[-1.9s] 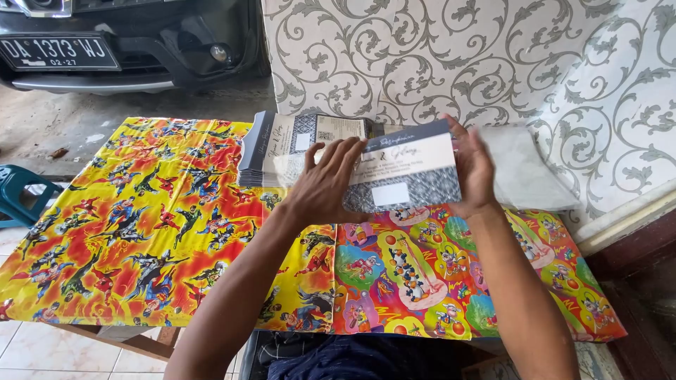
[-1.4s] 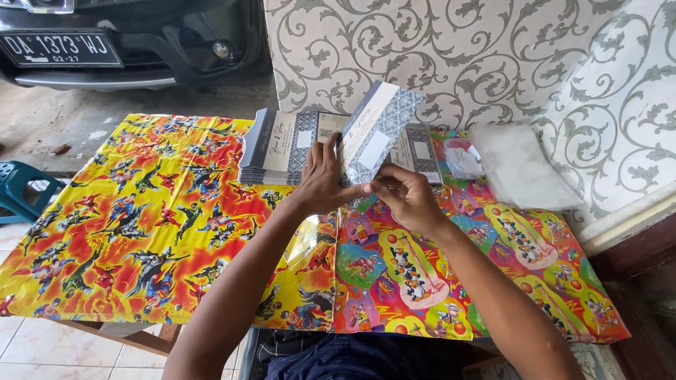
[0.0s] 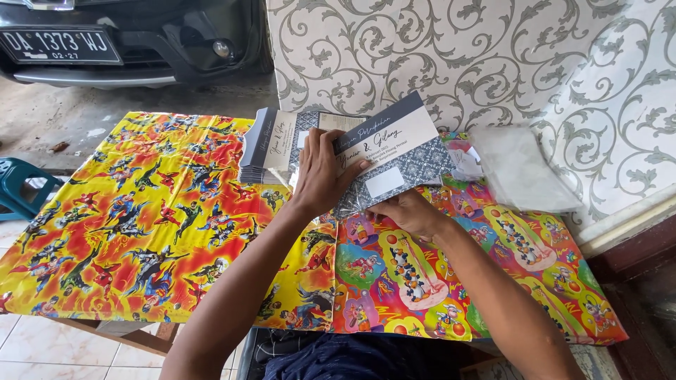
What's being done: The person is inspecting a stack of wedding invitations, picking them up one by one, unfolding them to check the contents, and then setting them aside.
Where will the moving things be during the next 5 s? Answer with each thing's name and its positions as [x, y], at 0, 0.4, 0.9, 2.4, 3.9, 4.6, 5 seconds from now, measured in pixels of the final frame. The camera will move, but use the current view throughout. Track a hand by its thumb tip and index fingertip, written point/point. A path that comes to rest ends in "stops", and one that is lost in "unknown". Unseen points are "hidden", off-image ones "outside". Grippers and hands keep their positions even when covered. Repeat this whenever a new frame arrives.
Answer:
navy and cream wedding invitation: [381, 156] [379, 153] [376, 140] [373, 139] [370, 156] [367, 161] [365, 163]
clear plastic sleeve: [322, 208] [325, 208] [330, 208] [330, 219] [326, 233] stops
left hand: [367, 161]/[342, 136] [365, 157]/[337, 133] [337, 147]/[335, 140] [333, 151]/[345, 136] [334, 163]/[338, 164] [327, 170]/[333, 169] [324, 174]/[334, 169]
right hand: [369, 201]/[364, 214] [373, 194]/[371, 203] [375, 186]/[374, 188] [396, 182]/[441, 118] [398, 190]/[433, 121] [399, 190]/[427, 122] [397, 191]/[424, 124]

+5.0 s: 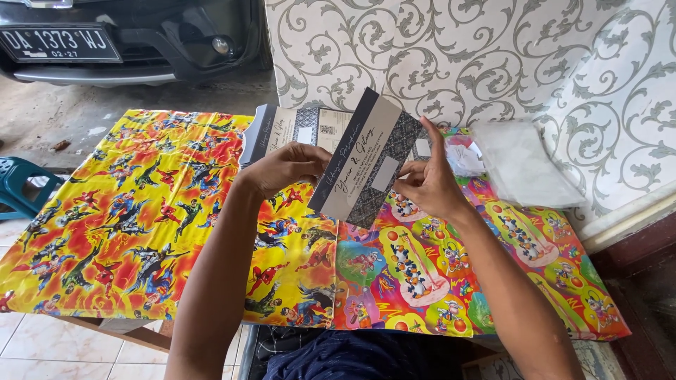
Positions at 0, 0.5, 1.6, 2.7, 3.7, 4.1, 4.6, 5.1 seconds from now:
navy and cream wedding invitation: [365, 158] [362, 162] [347, 193] [335, 223] [338, 205] [333, 207] [327, 207] [326, 209]
clear plastic sleeve: [325, 232] [327, 233] [333, 232] [333, 230] [331, 218] [327, 216] stops
left hand: [323, 170]/[334, 166] [325, 176]/[338, 168] [325, 171]/[339, 159] [318, 162]/[333, 150] [340, 149]/[331, 123] [337, 148]/[328, 121] [328, 147]/[320, 120] [329, 147]/[325, 119]
right hand: [398, 186]/[425, 119] [394, 191]/[417, 122] [391, 187]/[395, 146] [393, 181]/[383, 176] [403, 167]/[390, 163] [401, 168]/[386, 169] [394, 177]/[378, 177] [396, 171]/[388, 166]

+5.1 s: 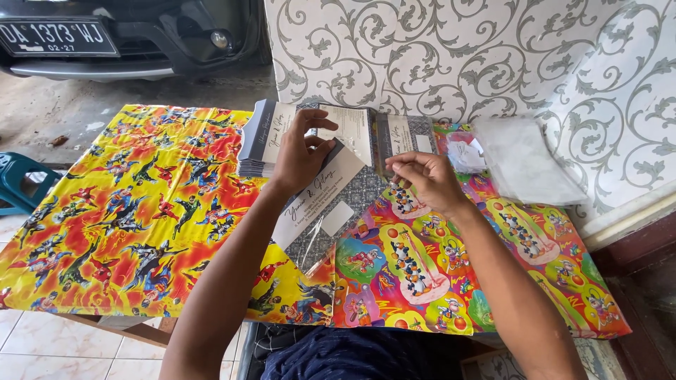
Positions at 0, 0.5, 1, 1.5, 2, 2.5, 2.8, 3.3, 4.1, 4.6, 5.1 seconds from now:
navy and cream wedding invitation: [325, 206] [329, 217] [341, 192] [323, 187] [317, 190] [317, 189] [317, 192] [317, 191] [318, 192] [314, 182] [313, 185]
clear plastic sleeve: [322, 211] [328, 220] [339, 194] [325, 188] [321, 190] [320, 189] [320, 192] [320, 191] [321, 192] [318, 182] [318, 185]
small white paper label: hidden hidden hidden hidden hidden hidden hidden [473, 150] [481, 137] [435, 131] [400, 150]
left hand: [329, 143]/[324, 115] [355, 164]/[355, 138] [376, 178]/[348, 150] [362, 184]/[344, 154] [353, 176]/[344, 169] [348, 169]/[342, 168] [348, 171]/[342, 170] [346, 171]/[341, 170] [347, 172]/[342, 171] [338, 161]/[333, 166] [344, 163]/[335, 167]
right hand: [397, 168]/[389, 163] [381, 185]/[380, 163] [401, 162]/[407, 146] [386, 170]/[386, 165] [380, 177]/[373, 174] [435, 147]/[430, 141] [483, 150]/[486, 153] [469, 156]/[479, 169] [490, 135]/[493, 136] [448, 132]/[447, 130] [411, 152]/[406, 141]

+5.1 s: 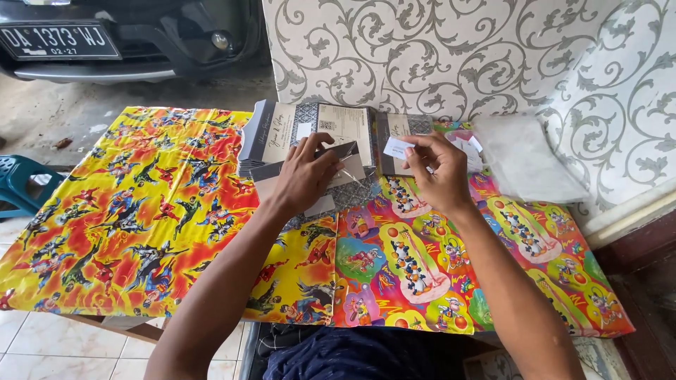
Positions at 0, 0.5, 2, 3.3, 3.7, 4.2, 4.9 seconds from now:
navy and cream wedding invitation: [313, 185] [313, 186] [317, 191] [322, 197] [319, 195] [316, 193] [354, 230]
clear plastic sleeve: [317, 185] [317, 186] [321, 190] [326, 196] [324, 195] [319, 192] [355, 227]
small white paper label: [399, 149] [400, 150] [384, 172] [356, 208] [354, 207] [350, 203] [384, 219]
left hand: [343, 163]/[334, 167] [344, 163]/[335, 167] [347, 169]/[340, 172] [358, 177]/[354, 176] [355, 172]/[347, 173] [347, 164]/[333, 161] [335, 177]/[339, 152]
right hand: [409, 151]/[404, 140] [405, 152]/[406, 133] [390, 166]/[387, 160] [370, 198]/[370, 199] [379, 176]/[374, 172] [373, 190]/[379, 171] [386, 185]/[384, 180]

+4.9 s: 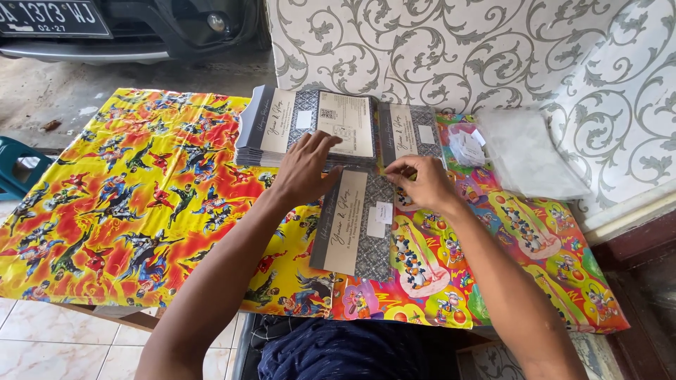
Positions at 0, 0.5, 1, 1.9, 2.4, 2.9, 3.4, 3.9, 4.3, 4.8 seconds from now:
navy and cream wedding invitation: [354, 223] [362, 225] [363, 223] [365, 229] [365, 228] [365, 226] [367, 231] stops
clear plastic sleeve: [355, 220] [362, 222] [363, 220] [365, 226] [365, 225] [365, 222] [367, 228] stops
left hand: [336, 168]/[340, 142] [336, 183]/[354, 162] [341, 178]/[346, 159] [335, 171]/[335, 167] [336, 170]/[338, 167] [334, 165]/[336, 161] [345, 175]/[340, 170] [335, 184]/[339, 172] [331, 184]/[338, 179] [328, 185]/[334, 184]

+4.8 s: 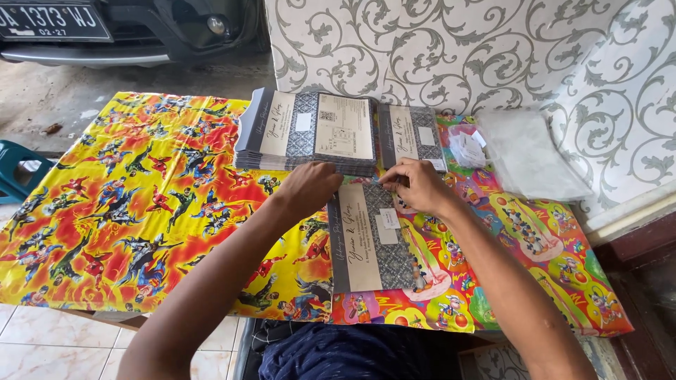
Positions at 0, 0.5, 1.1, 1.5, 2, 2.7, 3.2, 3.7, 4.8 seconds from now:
left hand: [328, 188]/[334, 187] [324, 198]/[333, 189] [327, 184]/[331, 185] [322, 174]/[330, 176] [329, 179]/[332, 179] [330, 182]/[333, 182] [332, 186]/[336, 185] stops

